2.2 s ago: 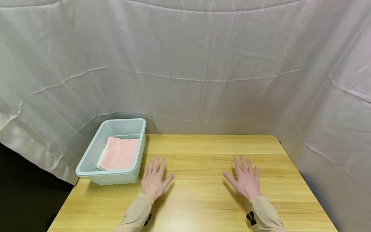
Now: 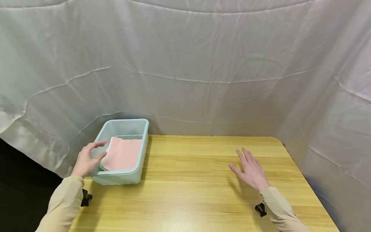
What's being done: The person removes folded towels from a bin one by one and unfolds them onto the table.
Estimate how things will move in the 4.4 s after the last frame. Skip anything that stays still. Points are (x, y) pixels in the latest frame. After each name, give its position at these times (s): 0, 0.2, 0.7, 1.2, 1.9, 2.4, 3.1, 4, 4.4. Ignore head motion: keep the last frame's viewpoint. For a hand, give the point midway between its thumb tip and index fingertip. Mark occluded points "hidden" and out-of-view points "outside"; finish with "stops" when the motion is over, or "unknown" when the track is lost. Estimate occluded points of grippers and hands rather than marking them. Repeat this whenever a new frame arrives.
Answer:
light blue plastic bin: (117, 152) (117, 152) (117, 152) (118, 152) (131, 154) (143, 156) (162, 161) (177, 165) (181, 166)
pink towel: (123, 154) (123, 154) (123, 154) (123, 154) (136, 156) (147, 159) (164, 164) (177, 169) (180, 170)
left hand: (107, 148) (103, 149) (94, 152) (93, 155) (106, 158) (119, 160) (138, 164) (153, 170) (156, 171)

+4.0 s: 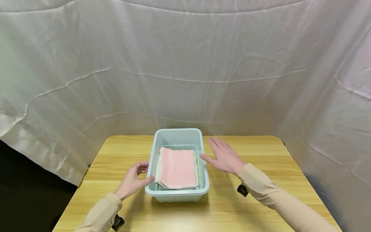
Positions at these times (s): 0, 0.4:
right hand: (205, 146) (189, 143)

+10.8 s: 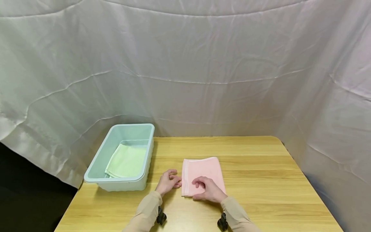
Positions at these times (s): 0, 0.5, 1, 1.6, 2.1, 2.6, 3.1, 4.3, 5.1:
pink towel: (203, 177) (203, 177) (203, 177) (203, 177) (204, 177) (219, 177) (222, 176) stops
left hand: (179, 174) (179, 174) (179, 174) (182, 173) (183, 173) (183, 173) (184, 173) (190, 170) (188, 171)
right hand: (193, 192) (195, 190) (196, 188) (202, 180) (220, 168) (254, 176) (260, 179) (237, 171) (228, 172)

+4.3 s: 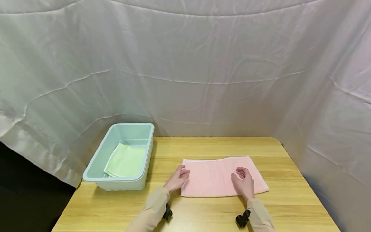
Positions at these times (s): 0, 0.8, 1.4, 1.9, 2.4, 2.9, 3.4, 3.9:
pink towel: (222, 177) (221, 177) (217, 174) (213, 173) (211, 174) (211, 174) (208, 173) (206, 173)
left hand: (189, 170) (187, 171) (184, 171) (183, 171) (183, 171) (183, 172) (181, 173) (184, 178)
right hand: (236, 171) (227, 172) (220, 170) (216, 166) (213, 165) (212, 171) (210, 170) (209, 169)

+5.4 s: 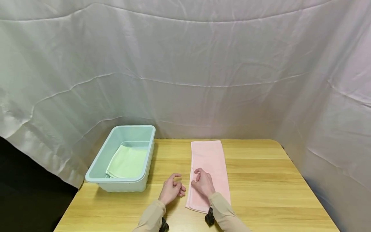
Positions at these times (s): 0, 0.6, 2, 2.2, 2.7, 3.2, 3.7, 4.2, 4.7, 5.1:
left hand: (182, 179) (183, 179) (195, 182) (197, 184) (194, 184) (191, 184) (185, 184) stops
right hand: (195, 178) (197, 175) (206, 173) (208, 172) (217, 170) (221, 171) (239, 172) (252, 177) (232, 174) (229, 175)

